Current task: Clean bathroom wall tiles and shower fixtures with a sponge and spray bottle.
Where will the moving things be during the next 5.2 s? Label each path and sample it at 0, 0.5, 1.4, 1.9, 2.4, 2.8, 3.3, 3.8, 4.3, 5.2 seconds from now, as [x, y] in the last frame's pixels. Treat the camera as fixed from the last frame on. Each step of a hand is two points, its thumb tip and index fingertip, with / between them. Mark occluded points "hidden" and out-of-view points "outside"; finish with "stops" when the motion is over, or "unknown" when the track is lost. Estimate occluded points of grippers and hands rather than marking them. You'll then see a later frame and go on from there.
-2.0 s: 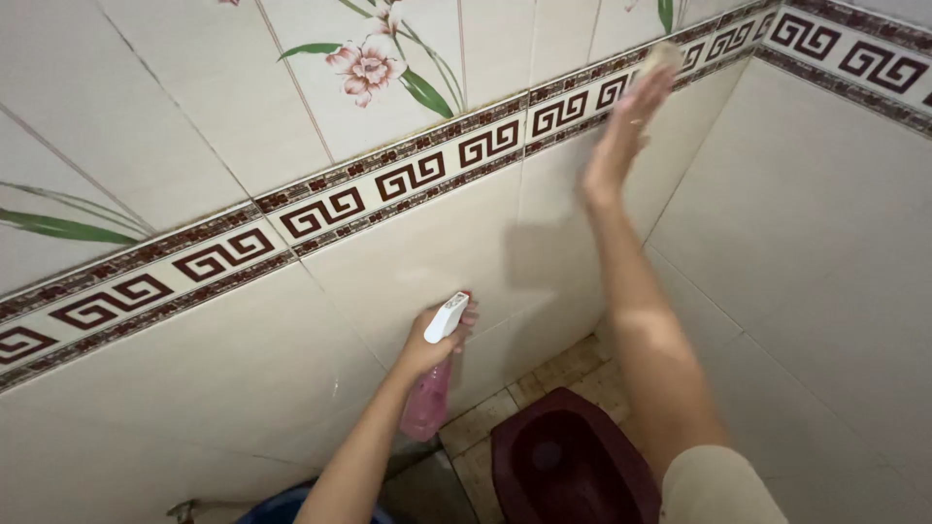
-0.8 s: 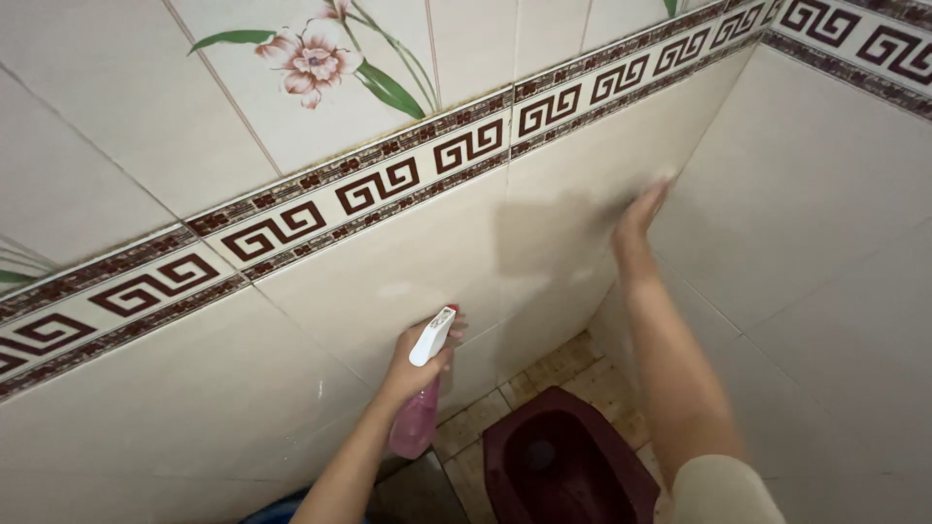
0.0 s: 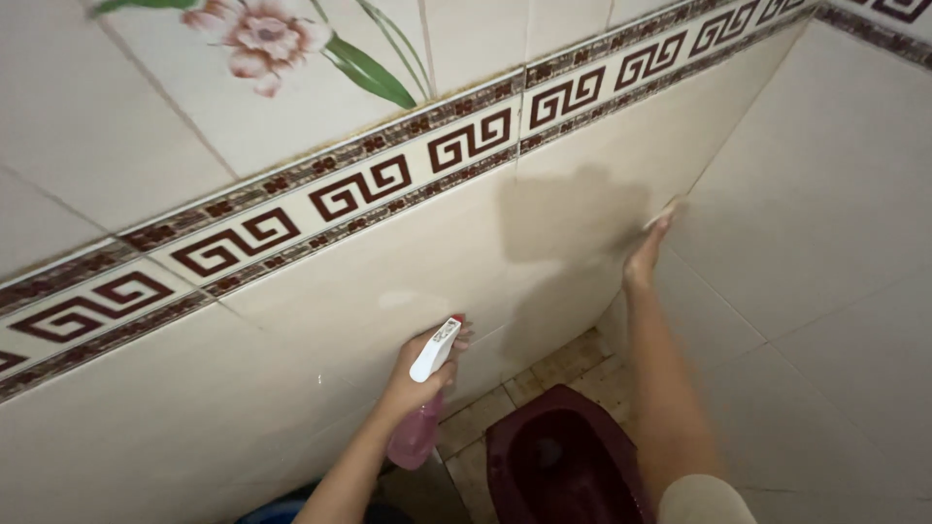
pale yellow sponge: [663, 214] [660, 208] [572, 282] [602, 72] [561, 281] [511, 116] [571, 233] [523, 225] [524, 276] [392, 269]
pink spray bottle with white trigger head: [422, 400] [423, 406] [401, 431] [403, 427] [390, 450] [390, 447] [390, 460] [385, 464] [392, 467] [360, 507]
left hand: [446, 366]/[463, 320] [449, 372]/[464, 328] [419, 391]/[430, 351] [422, 386]/[433, 349] [409, 404]/[418, 363] [408, 403]/[416, 358] [408, 415]/[418, 375] [407, 415]/[413, 375] [412, 422]/[421, 383] [377, 453]/[376, 417]
right hand: [665, 217]/[677, 206] [680, 209]/[677, 202] [587, 274]/[580, 272] [557, 150]/[591, 90] [573, 272]/[570, 272] [481, 188]/[527, 126] [559, 248]/[579, 228] [516, 252]/[540, 221] [484, 310]/[503, 272] [386, 338]/[380, 286]

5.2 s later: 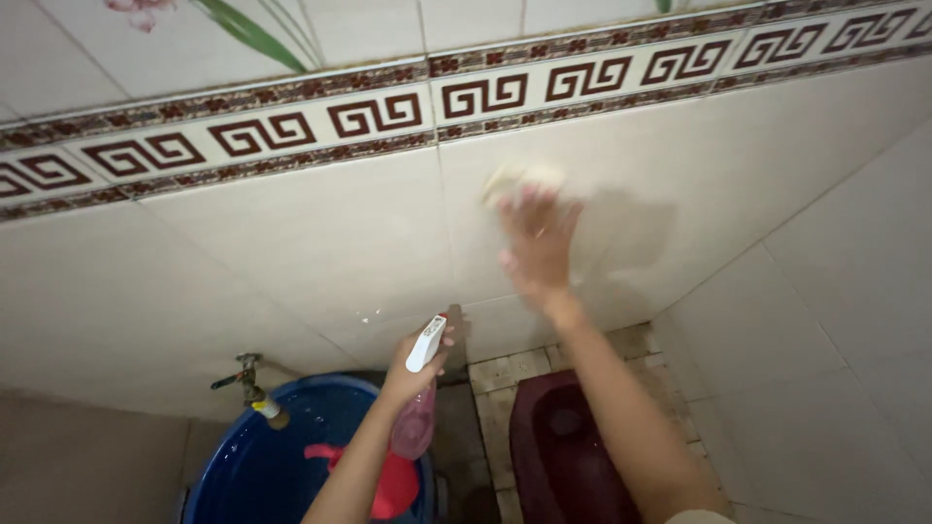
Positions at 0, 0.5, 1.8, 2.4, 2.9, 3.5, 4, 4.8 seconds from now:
pale yellow sponge: [521, 185] [477, 299] [532, 222] [480, 309] [444, 296] [464, 336] [438, 348] [447, 346]
pink spray bottle with white trigger head: [418, 393] [409, 432] [421, 454] [424, 457] [414, 456] [402, 458] stops
left hand: [442, 354]/[448, 324] [430, 393]/[436, 364] [437, 420]/[436, 394] [435, 424]/[430, 404] [426, 421]/[416, 405] [410, 427]/[405, 408] stops
right hand: [495, 248]/[506, 197] [484, 336]/[476, 307] [510, 253]/[524, 221] [471, 343]/[468, 315] [445, 332]/[425, 313] [484, 355]/[453, 347] [460, 357]/[436, 352] [473, 353]/[456, 348]

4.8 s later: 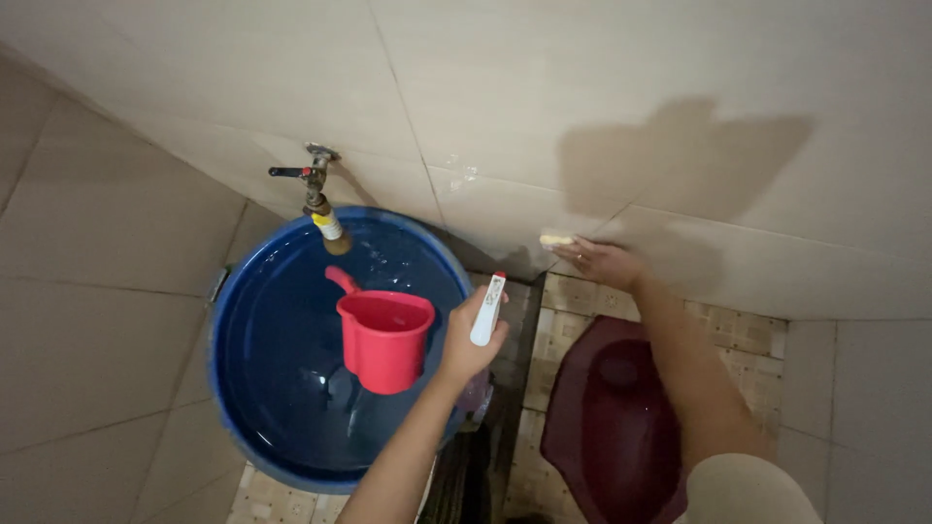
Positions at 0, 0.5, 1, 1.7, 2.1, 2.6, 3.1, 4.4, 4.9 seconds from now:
pale yellow sponge: [556, 240] [514, 245] [686, 304] [689, 243] [716, 269] [763, 262] [667, 285] [680, 290] [711, 283]
pink spray bottle with white trigger head: [479, 354] [471, 346] [479, 347] [487, 351] [487, 345] [493, 346] [494, 347] [498, 344] [489, 349]
left hand: [499, 321]/[501, 299] [488, 315]/[492, 291] [502, 316]/[505, 293] [505, 322]/[513, 299] [507, 319]/[512, 295] [518, 323]/[523, 302] [514, 319]/[522, 297] [520, 321]/[529, 300] [516, 324]/[523, 304]
right hand: [585, 263]/[567, 248] [538, 266]/[536, 259] [665, 299]/[664, 294] [732, 241]/[707, 241] [768, 291]/[718, 276] [842, 279]/[773, 257] [696, 290]/[664, 284] [720, 296]/[678, 291] [737, 282]/[709, 278]

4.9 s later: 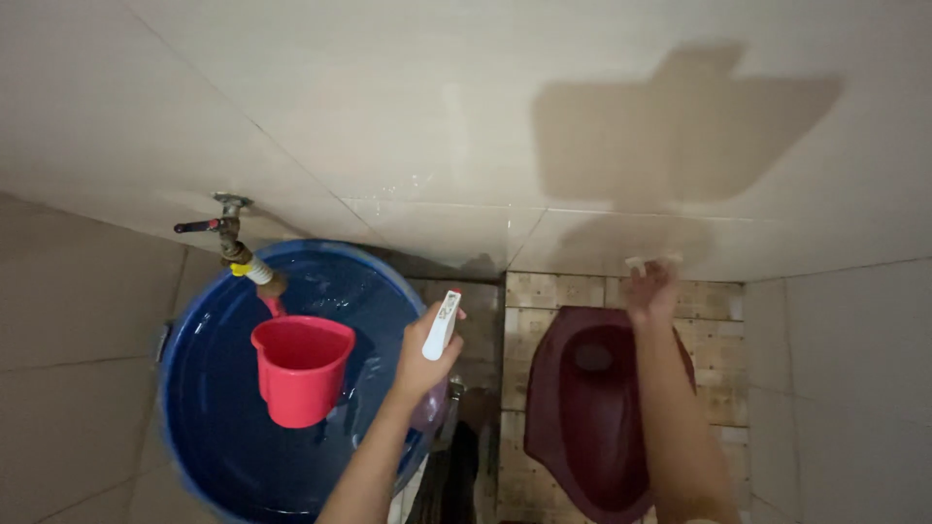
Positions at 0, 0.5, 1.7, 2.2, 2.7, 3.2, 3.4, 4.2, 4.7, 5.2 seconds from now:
pale yellow sponge: [651, 262] [644, 245] [646, 262] [519, 257] [592, 258] [580, 262] [523, 260] [573, 262] [718, 223] outside
pink spray bottle with white trigger head: [433, 367] [431, 371] [421, 380] [419, 379] [411, 374] [410, 372] [413, 381] [411, 382] [419, 378] [426, 387]
left hand: [456, 338]/[460, 317] [453, 343]/[456, 321] [442, 349]/[445, 323] [441, 348]/[444, 324] [432, 345]/[435, 315] [433, 342]/[436, 317] [436, 352]/[441, 327] [436, 354]/[439, 328] [443, 347]/[442, 325] [444, 354]/[439, 334]
right hand: [672, 258]/[649, 257] [651, 246]/[639, 243] [635, 261]/[636, 262] [523, 254]/[518, 251] [616, 249]/[605, 235] [590, 246]/[575, 236] [543, 252]/[528, 243] [599, 245]/[581, 233] [775, 243]/[722, 218] [791, 92]/outside

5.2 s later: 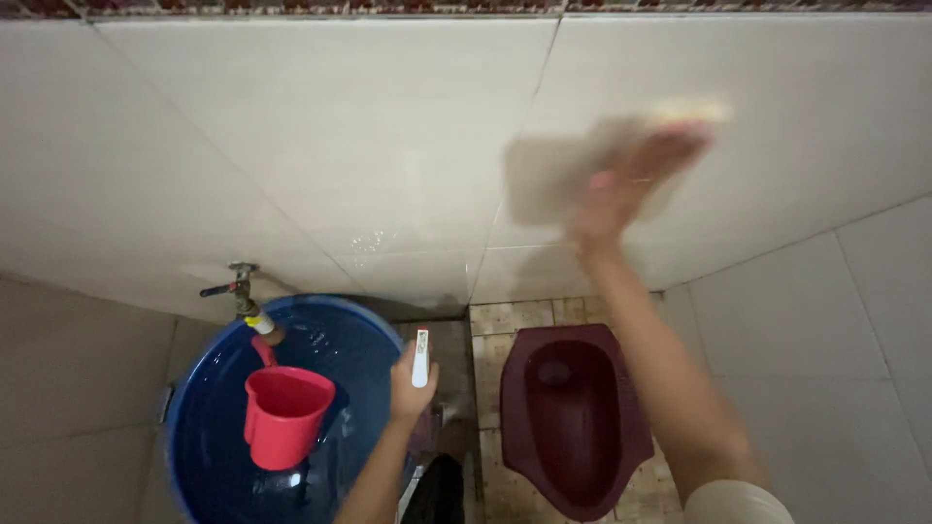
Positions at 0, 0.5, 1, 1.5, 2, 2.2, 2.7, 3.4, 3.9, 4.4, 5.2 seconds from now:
pale yellow sponge: [687, 116] [641, 218] [692, 61] [499, 230] [685, 153] [549, 201] [719, 230] [570, 287] [687, 268] [661, 283] [660, 260]
pink spray bottle with white trigger head: [422, 390] [416, 410] [442, 360] [434, 380] [437, 390] [443, 387] [458, 369] [482, 367] [483, 367] [486, 376] [485, 383]
left hand: [433, 363]/[428, 347] [437, 383]/[431, 362] [466, 338]/[467, 311] [451, 352]/[449, 327] [454, 363]/[449, 337] [462, 360]/[459, 333] [478, 348]/[480, 326] [500, 351]/[504, 335] [499, 351]/[505, 329] [503, 362]/[506, 337] [501, 366]/[504, 347]
right hand: [607, 170]/[662, 145] [616, 249]/[618, 223] [575, 151]/[641, 91] [508, 259]/[480, 242] [594, 207]/[659, 165] [526, 236]/[535, 205] [709, 226]/[737, 236] [584, 282]/[576, 276] [693, 267]/[690, 265] [673, 276]/[653, 276] [672, 259]/[663, 251]

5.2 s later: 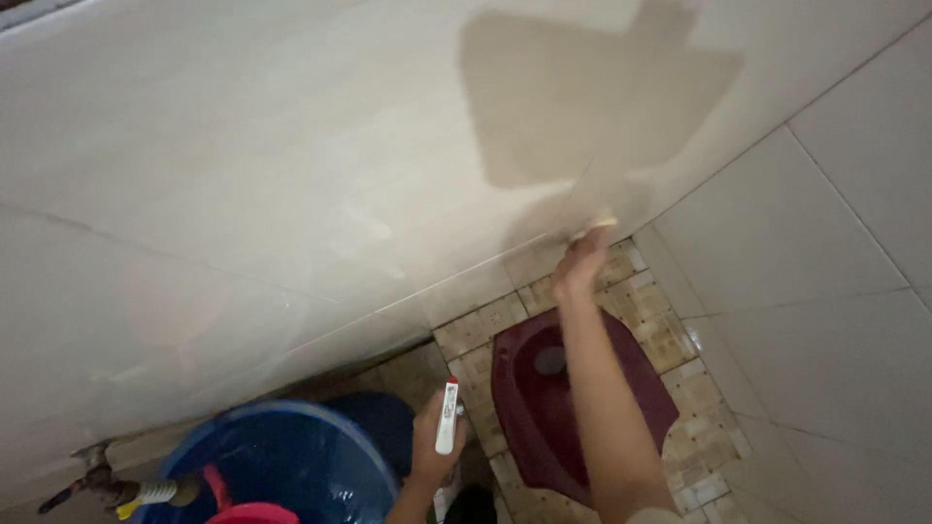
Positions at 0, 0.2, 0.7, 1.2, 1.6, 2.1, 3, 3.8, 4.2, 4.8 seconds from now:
pale yellow sponge: [596, 226] [594, 238] [514, 243] [607, 223] [481, 293] [500, 289] [533, 268] [679, 85] outside hidden
pink spray bottle with white trigger head: [444, 444] [435, 442] [442, 450] [437, 471] [441, 456] [427, 458] [421, 455] [472, 476] [502, 445] [516, 501]
left hand: [458, 415]/[454, 392] [451, 412]/[446, 392] [455, 418]/[454, 398] [447, 440]/[447, 418] [446, 434]/[442, 409] [431, 434]/[424, 406] [425, 436]/[418, 406] [485, 445]/[484, 421] [524, 399]/[521, 385] [567, 450]/[593, 385]
right hand: [605, 223]/[597, 211] [614, 234]/[599, 227] [495, 286]/[514, 248] [610, 223]/[604, 218] [512, 291]/[492, 293] [528, 291]/[499, 279] [532, 263]/[529, 257] [592, 181]/[660, 110] outside unknown

